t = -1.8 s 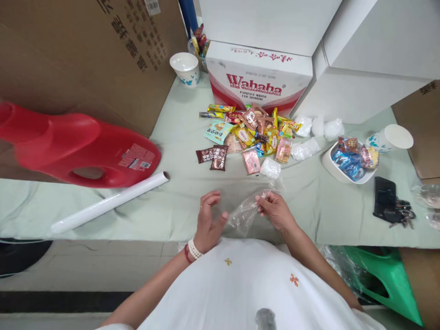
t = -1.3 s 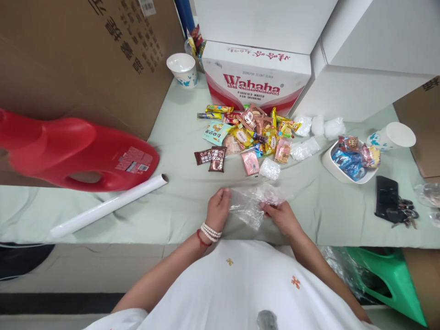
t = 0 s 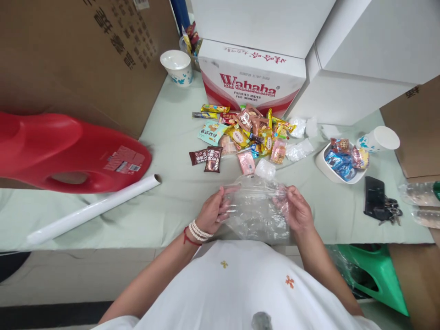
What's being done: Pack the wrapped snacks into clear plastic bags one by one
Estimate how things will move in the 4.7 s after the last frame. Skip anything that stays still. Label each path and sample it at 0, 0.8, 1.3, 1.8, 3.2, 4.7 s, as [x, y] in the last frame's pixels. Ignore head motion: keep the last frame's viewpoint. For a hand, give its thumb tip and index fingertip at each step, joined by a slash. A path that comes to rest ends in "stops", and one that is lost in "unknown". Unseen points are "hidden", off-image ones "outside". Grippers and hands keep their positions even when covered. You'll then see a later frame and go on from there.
clear plastic bag: [256, 209] [251, 209] [255, 212] [243, 216] stops
pink snack packet: [246, 162] [246, 162] [246, 162] [240, 158] [245, 199] [240, 205]
left hand: [225, 186]/[238, 191] [232, 211]/[245, 204] [240, 224]/[242, 196] [243, 228]/[241, 197] [239, 221]/[237, 184] [215, 226]/[223, 205]
right hand: [287, 191]/[286, 195] [270, 182]/[272, 185] [278, 207]/[277, 201] [238, 164]/[245, 158] [257, 202]/[243, 192] [244, 217]/[234, 198]

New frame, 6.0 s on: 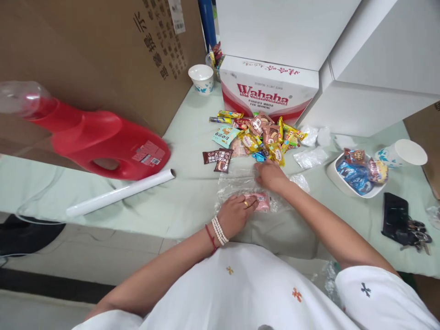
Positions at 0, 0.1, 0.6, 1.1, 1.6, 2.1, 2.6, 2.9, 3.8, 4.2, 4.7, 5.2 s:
clear plastic bag: [250, 191] [250, 193] [248, 202] [252, 200] [259, 199] [250, 197] [248, 203] [297, 190] [366, 176] stops
pink snack packet: [261, 201] [260, 201] [248, 202] [248, 202] [259, 200] [249, 197] [247, 203] [295, 191] [365, 177] stops
clear plastic bag: [300, 182] [300, 182] [300, 182] [300, 182] [300, 182] [300, 182] [300, 182] [300, 182] [300, 182] [277, 194] [256, 195] [252, 191]
left hand: [248, 211]/[259, 204] [247, 210]/[259, 203] [230, 213]/[239, 217] [227, 206]/[226, 207] [254, 202]/[259, 198] [250, 200]/[246, 195] [256, 195]/[247, 202] [242, 192]/[235, 199] [227, 203]/[222, 211] [237, 197]/[236, 202] [252, 196]/[252, 201] [234, 193]/[232, 189]
right hand: [257, 177]/[255, 169] [258, 177]/[256, 177] [258, 212]/[245, 210] [256, 220]/[244, 215] [270, 203]/[265, 193] [257, 203]/[251, 204] [246, 215]/[241, 201] [307, 198]/[305, 185] [331, 179]/[328, 178] [287, 190]/[281, 188] [266, 195]/[264, 193] [267, 194]/[267, 198]

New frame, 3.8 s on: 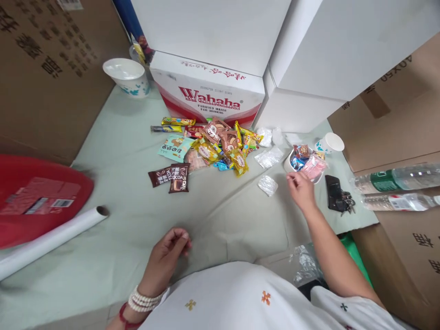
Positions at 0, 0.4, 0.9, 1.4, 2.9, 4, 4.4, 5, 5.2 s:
clear plastic bag: [267, 185] [246, 202] [224, 210] [219, 207] [209, 205] [207, 211] [204, 192] [206, 192] [218, 185]
left hand: [192, 232]/[188, 241] [203, 222]/[203, 226] [221, 214]/[222, 218] [200, 216]/[196, 212] [185, 202]/[183, 207] [185, 197]/[182, 203] [169, 197]/[166, 203] [170, 198]/[168, 199] [191, 198]/[196, 207]
right hand: [289, 176]/[287, 175] [254, 197]/[249, 197] [235, 209]/[233, 206] [236, 208]/[237, 211] [226, 214]/[226, 219] [222, 212]/[224, 211] [249, 229]/[246, 233] [226, 196]/[230, 199] [229, 197]/[233, 202]

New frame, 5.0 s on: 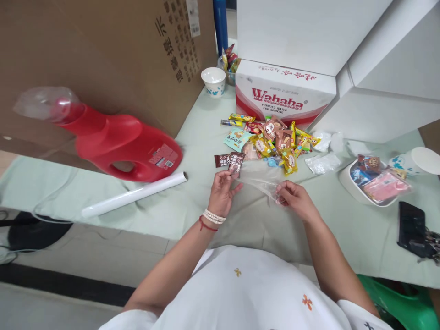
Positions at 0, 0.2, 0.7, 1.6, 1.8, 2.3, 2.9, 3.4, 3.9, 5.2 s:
clear plastic bag: [257, 180] [266, 177] [271, 188] [265, 195] [265, 198] [268, 196] [271, 198] [295, 214] [299, 204] [281, 216]
left hand: [233, 176]/[229, 177] [245, 182]/[245, 191] [256, 202]/[251, 202] [252, 201]/[248, 213] [257, 217]/[251, 217] [253, 211]/[252, 216] [248, 194]/[246, 203] [294, 193]/[281, 182] [293, 184]/[287, 191] [283, 193]/[280, 196]
right hand: [274, 188]/[276, 192] [276, 190]/[278, 196] [286, 194]/[290, 194] [274, 209]/[276, 196] [278, 208]/[280, 196] [280, 213]/[278, 208] [259, 236]/[259, 243] [265, 242]/[264, 248] [266, 244]/[263, 247] [293, 192]/[288, 189]

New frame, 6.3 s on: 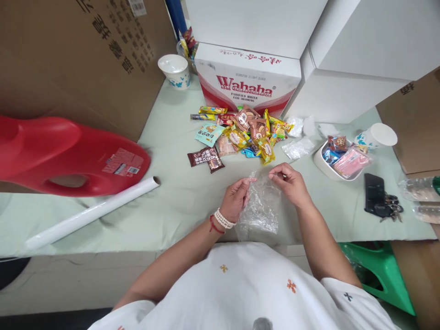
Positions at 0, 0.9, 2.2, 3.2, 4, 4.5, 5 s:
clear plastic bag: [260, 204] [240, 204] [243, 201] [249, 197] [243, 196] [240, 196] [240, 193]
left hand: [250, 179]/[257, 182] [235, 174]/[239, 174] [246, 181]/[244, 182] [247, 180]/[248, 188] [231, 171]/[235, 182] [235, 177]/[239, 181] [238, 179]/[243, 183]
right hand: [269, 175]/[270, 176] [248, 173]/[248, 174] [254, 180]/[254, 182] [267, 178]/[266, 165] [256, 181]/[255, 183] [245, 188]/[251, 179] [245, 181]/[245, 182]

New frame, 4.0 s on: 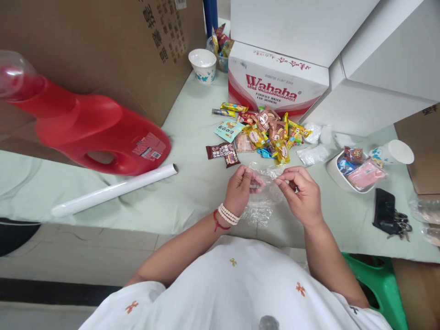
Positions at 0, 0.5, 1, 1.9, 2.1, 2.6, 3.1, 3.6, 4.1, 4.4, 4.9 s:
clear plastic bag: [263, 192] [260, 193] [261, 190] [259, 186] [257, 187] [266, 179] [262, 195] [254, 186] [262, 186] [257, 191] [257, 189]
left hand: [256, 167]/[254, 179] [261, 173]/[260, 178] [263, 176]/[263, 181] [245, 166]/[248, 173] [236, 161]/[238, 167] [237, 170]/[232, 178] [247, 181]/[244, 187] [231, 181]/[227, 181] [251, 196]/[262, 188] [233, 210]/[238, 220] [251, 217]/[249, 211]
right hand: [278, 180]/[276, 182] [265, 185]/[270, 178] [267, 179]/[266, 180] [279, 174]/[279, 176] [280, 173]/[280, 177] [304, 169]/[305, 171] [273, 193]/[276, 197] [276, 176]/[273, 194] [264, 186]/[272, 193] [279, 194]/[280, 196] [274, 192]/[277, 192]

